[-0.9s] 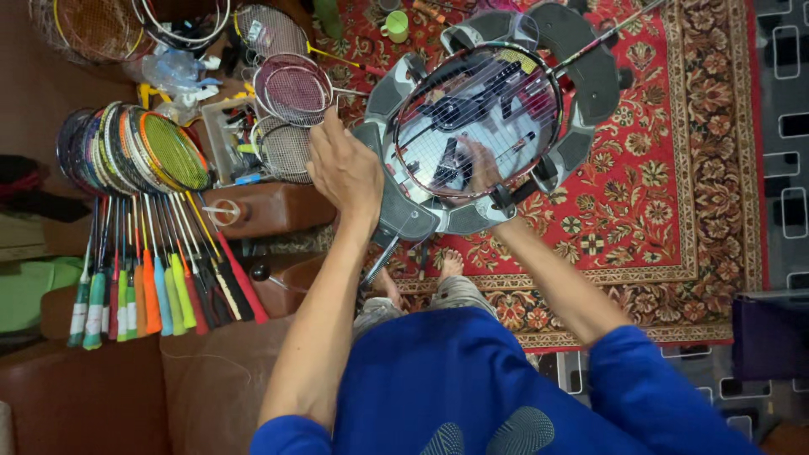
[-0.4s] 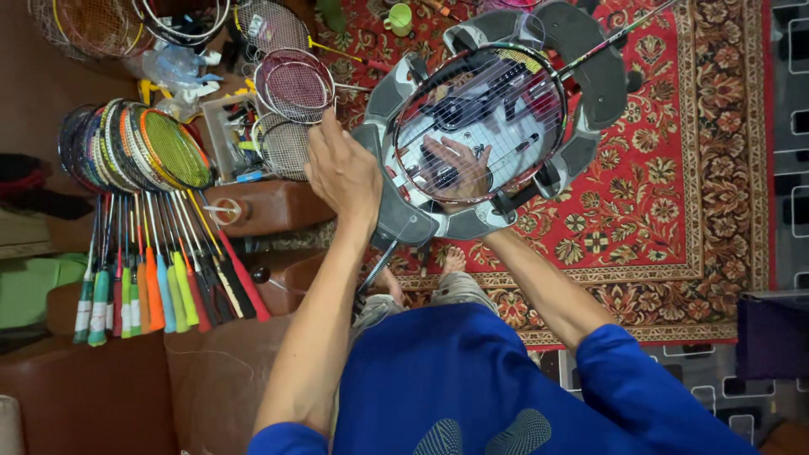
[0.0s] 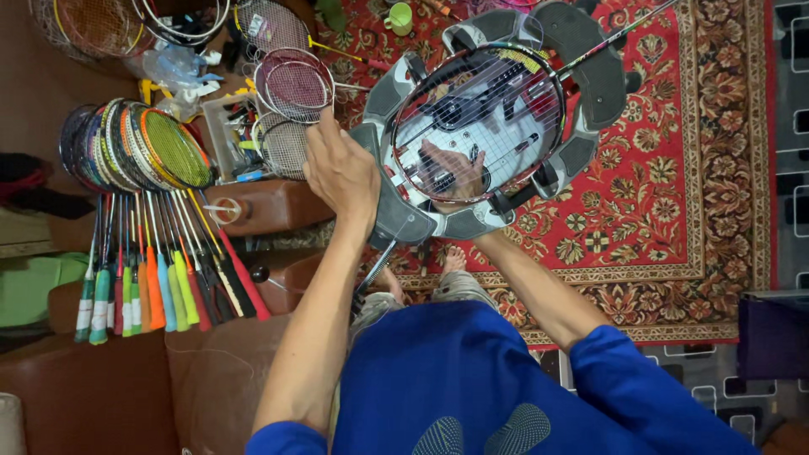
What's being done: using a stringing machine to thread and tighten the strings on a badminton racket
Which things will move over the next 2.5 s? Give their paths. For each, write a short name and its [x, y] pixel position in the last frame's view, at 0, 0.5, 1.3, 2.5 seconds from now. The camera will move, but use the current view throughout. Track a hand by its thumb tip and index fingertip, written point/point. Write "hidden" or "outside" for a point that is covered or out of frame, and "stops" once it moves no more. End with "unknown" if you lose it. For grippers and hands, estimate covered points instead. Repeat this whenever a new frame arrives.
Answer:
left hand: [336, 132]/[328, 111] [338, 131]/[331, 110] [333, 131]/[326, 110] [340, 287]/[348, 263]
right hand: [420, 169]/[423, 151] [405, 174]/[416, 145] [477, 195]/[478, 155] [392, 353]/[393, 330]

